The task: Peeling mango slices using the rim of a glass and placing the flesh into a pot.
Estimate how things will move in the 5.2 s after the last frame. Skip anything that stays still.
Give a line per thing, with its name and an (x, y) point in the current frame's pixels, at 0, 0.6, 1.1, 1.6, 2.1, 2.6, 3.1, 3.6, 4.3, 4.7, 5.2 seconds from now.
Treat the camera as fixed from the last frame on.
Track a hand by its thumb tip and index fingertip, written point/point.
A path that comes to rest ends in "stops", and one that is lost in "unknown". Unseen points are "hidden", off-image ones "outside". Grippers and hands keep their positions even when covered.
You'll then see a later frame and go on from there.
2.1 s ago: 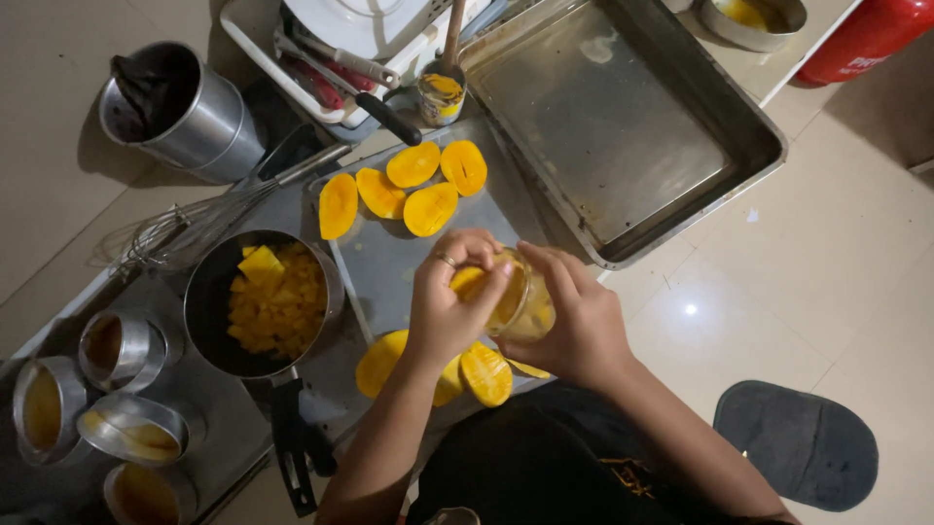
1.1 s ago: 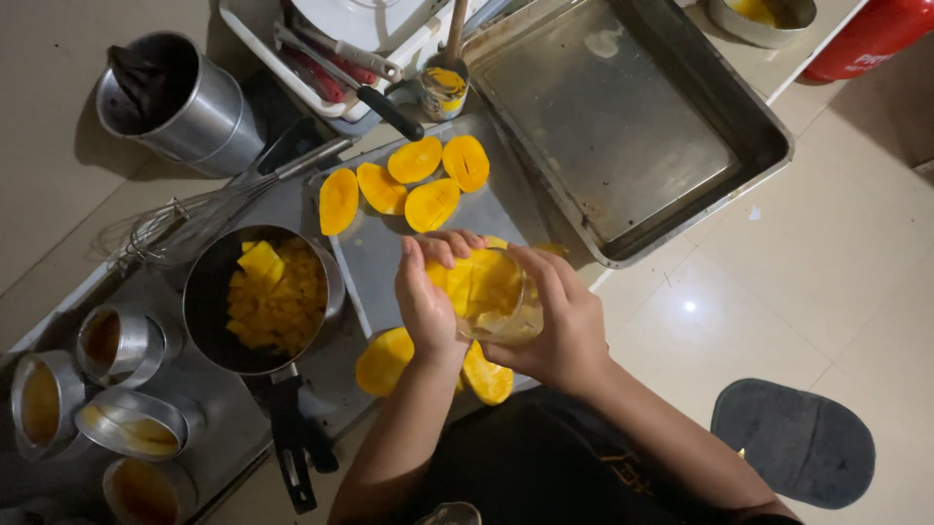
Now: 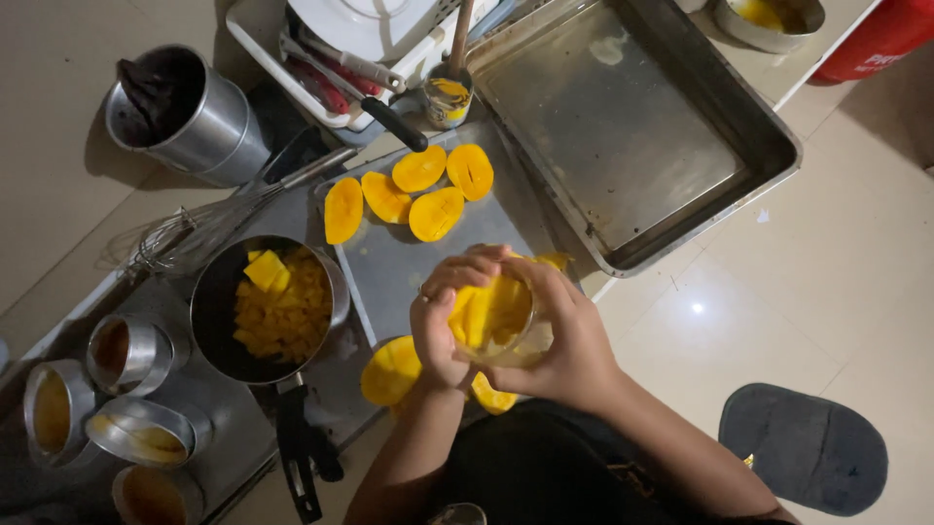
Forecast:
clear drinking glass: (502, 319) (516, 303) (523, 302) (529, 316) (539, 301) (531, 320) (546, 318) (534, 281) (538, 309) (534, 285) (543, 298)
scored mango half: (487, 311) (497, 297) (510, 300) (512, 299) (526, 300) (515, 309) (526, 283) (528, 276) (528, 308) (526, 286) (532, 293)
left hand: (445, 290)/(483, 286) (447, 299)/(471, 262) (464, 304)/(473, 269) (468, 314)/(466, 294) (480, 320)/(482, 296) (480, 316)/(471, 309) (488, 323)/(476, 312) (439, 272)/(436, 254) (457, 311)/(497, 281) (482, 291)/(497, 271) (480, 305)/(492, 280)
right hand: (485, 369)/(510, 261) (500, 353)/(516, 257) (504, 354)/(530, 247) (522, 355)/(525, 261) (522, 353)/(541, 252) (525, 355)/(525, 268) (570, 311)/(548, 269) (537, 328)/(519, 237) (542, 356)/(513, 269) (535, 336)/(513, 242) (546, 333)/(527, 255)

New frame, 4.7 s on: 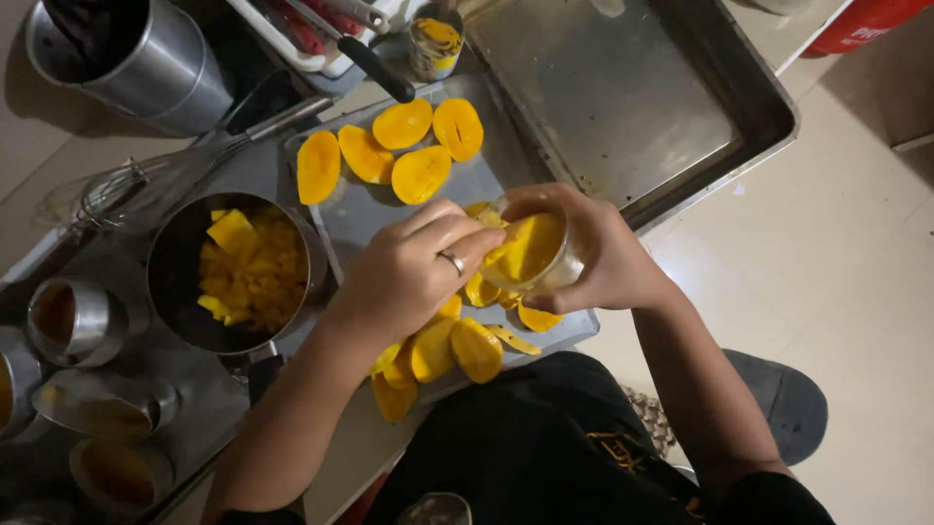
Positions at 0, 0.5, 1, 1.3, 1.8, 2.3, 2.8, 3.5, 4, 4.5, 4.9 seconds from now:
clear drinking glass: (534, 248) (542, 262) (542, 273) (533, 277) (546, 269) (550, 269) (552, 272) (539, 283) (532, 291) (530, 303) (520, 310)
scored mango half: (525, 248) (530, 256) (529, 251) (526, 246) (534, 225) (540, 227) (546, 257) (534, 274) (525, 288) (524, 280) (513, 269)
left hand: (478, 253)/(496, 232) (475, 269)/(491, 242) (476, 277)/(489, 254) (481, 261)/(486, 248) (484, 273)/(474, 265) (481, 270)/(495, 250) (494, 303)/(482, 294) (483, 333)/(492, 305) (486, 320)/(483, 309) (481, 315)/(479, 315) (468, 301)/(465, 310)
right hand: (532, 303)/(512, 198) (545, 300)/(525, 214) (546, 296)/(518, 226) (548, 285)/(522, 241) (529, 301)/(533, 223) (528, 307)/(537, 223) (531, 329)/(539, 219) (533, 338)/(513, 233) (529, 337)/(512, 236) (527, 337)/(503, 247) (529, 318)/(512, 273)

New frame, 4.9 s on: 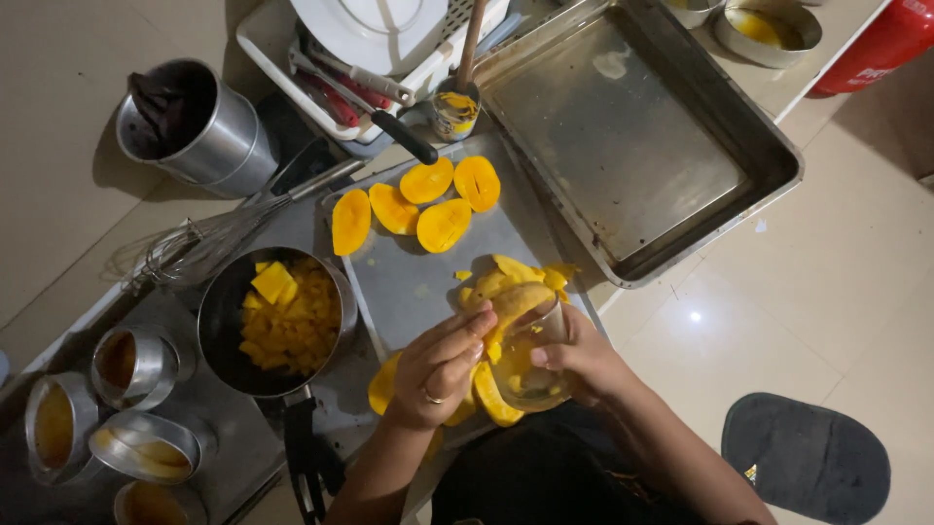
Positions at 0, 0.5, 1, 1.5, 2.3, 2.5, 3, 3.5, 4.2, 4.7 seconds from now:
clear drinking glass: (530, 350) (536, 360) (528, 367) (525, 370) (535, 372) (530, 373) (526, 368) stops
scored mango half: (517, 309) (524, 345) (512, 355) (517, 372) (523, 369) (522, 364) (520, 373) stops
left hand: (478, 340)/(475, 347) (471, 363)/(497, 336) (471, 381)/(508, 337) (472, 399)/(506, 358) (499, 380)/(485, 370) (491, 377)/(501, 363) (497, 376)/(510, 356) (509, 379)/(530, 372) (511, 356)/(518, 348) (511, 369)/(506, 360)
right hand: (537, 356)/(522, 316) (543, 387)/(495, 310) (537, 402)/(502, 319) (543, 427)/(495, 335) (547, 415)/(491, 337) (542, 412)/(494, 332) (534, 420)/(493, 333) (533, 417)/(496, 325) stops

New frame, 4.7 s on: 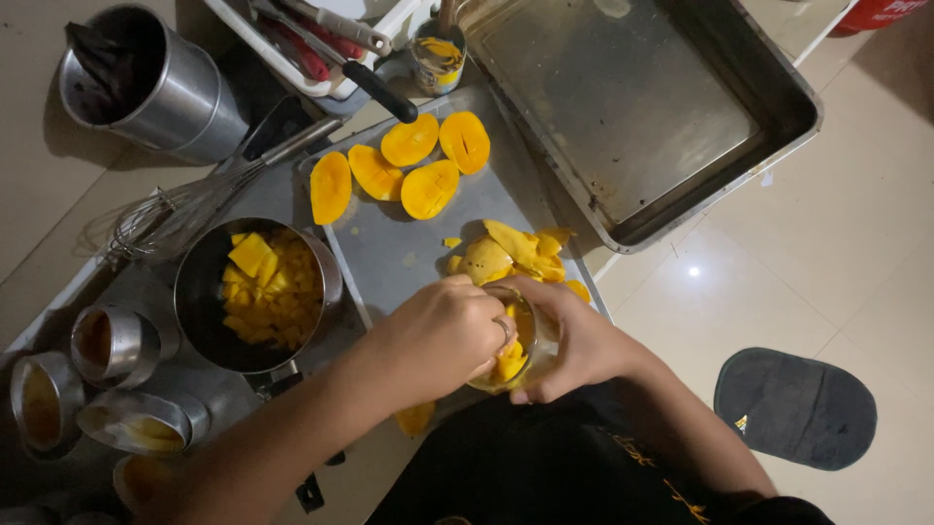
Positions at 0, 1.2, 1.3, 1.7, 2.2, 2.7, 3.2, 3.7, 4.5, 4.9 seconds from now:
clear drinking glass: (511, 340) (554, 284) (560, 277) (571, 272) (567, 291) (563, 294) (564, 289) (557, 293) stops
scored mango half: (509, 350) (548, 277) (555, 270) (569, 277) (559, 296) (549, 306) (560, 292) (550, 298) (536, 299) (543, 304)
left hand: (499, 346)/(493, 337) (523, 265)/(549, 221) (531, 258)/(559, 211) (552, 266)/(566, 244) (544, 287)/(544, 277) (553, 284)/(555, 272) (548, 293)/(558, 267) (534, 288)/(578, 245) (509, 293)/(517, 269) (505, 318)/(519, 302)
right hand: (519, 395)/(483, 296) (549, 327)/(527, 241) (557, 321)/(536, 233) (564, 322)/(545, 227) (561, 341)/(539, 243) (554, 343)/(537, 244) (552, 342)/(540, 237) (550, 349)/(530, 249) (544, 349)/(522, 251) (556, 348)/(528, 253)

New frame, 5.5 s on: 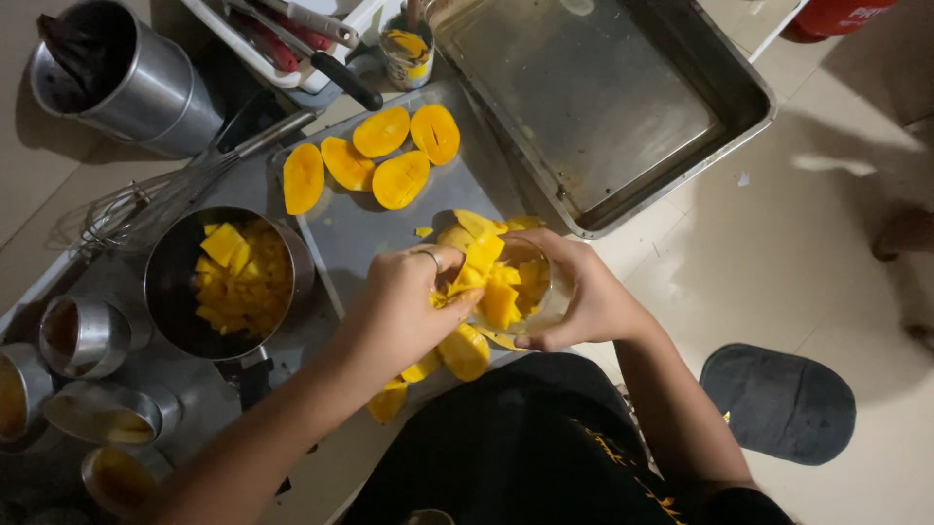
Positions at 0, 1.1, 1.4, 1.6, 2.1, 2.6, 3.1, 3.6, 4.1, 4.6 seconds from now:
clear drinking glass: (520, 286) (514, 286) (517, 281) (523, 283) (592, 292) (560, 306) (561, 295) (553, 295) (540, 299) (543, 299)
scored mango half: (489, 277) (500, 290) (507, 282) (516, 283) (585, 291) (559, 303) (561, 299) (556, 300) (537, 306) (545, 299)
left hand: (476, 295)/(465, 271) (483, 312)/(463, 280) (478, 291)/(454, 292) (465, 250)/(456, 254) (512, 244)/(506, 228) (538, 297)/(532, 281) (538, 298)/(539, 291) (531, 306)/(541, 291) (514, 304)/(521, 290) (531, 307)/(533, 291)
right hand: (522, 340)/(504, 241) (515, 335)/(502, 236) (516, 331)/(508, 233) (521, 333)/(516, 234) (572, 339)/(590, 247) (546, 354)/(572, 259) (540, 332)/(573, 247) (537, 328)/(568, 242) (516, 333)/(546, 248) (518, 330)/(549, 249)

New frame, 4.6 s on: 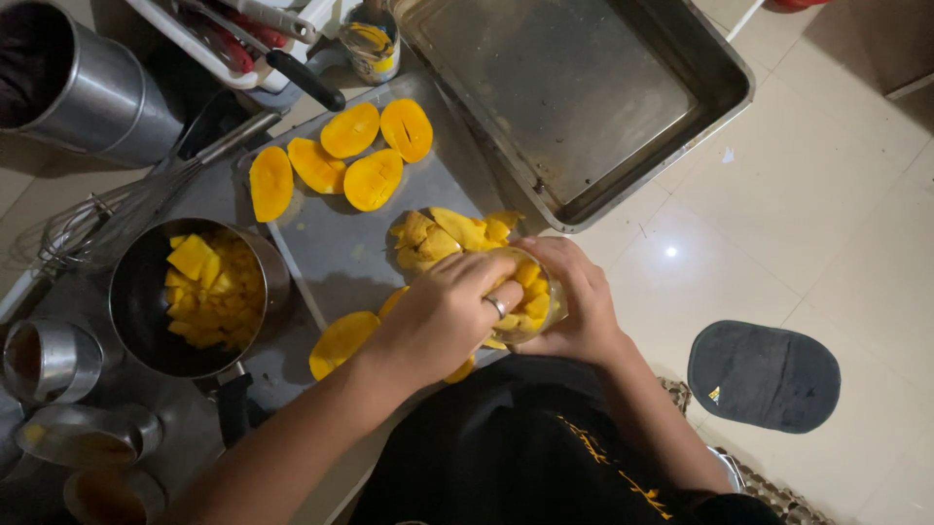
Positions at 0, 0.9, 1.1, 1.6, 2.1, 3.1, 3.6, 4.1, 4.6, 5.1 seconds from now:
clear drinking glass: (522, 296) (522, 284) (515, 287) (516, 281) (515, 284) (509, 303) (506, 295) (506, 296) (506, 303) (574, 332)
scored mango half: (524, 298) (508, 297) (507, 298) (513, 292) (512, 291) (500, 299) (501, 295) (499, 293) (498, 299) (556, 316)
left hand: (510, 306)/(511, 290) (471, 307)/(477, 298) (478, 324)/(509, 303) (501, 316)/(515, 297) (474, 313)/(490, 296) (480, 325)/(480, 312) (490, 318)/(495, 298) (490, 316)/(496, 297) (505, 330)/(493, 324) (437, 261)/(455, 227)
right hand: (499, 328)/(526, 245) (507, 328)/(533, 236) (503, 329)/(522, 237) (503, 321)/(522, 230) (507, 332)/(518, 230) (489, 352)/(500, 251) (494, 345)/(505, 242) (494, 341)/(505, 245) (494, 349)/(502, 251) (554, 381)/(582, 269)

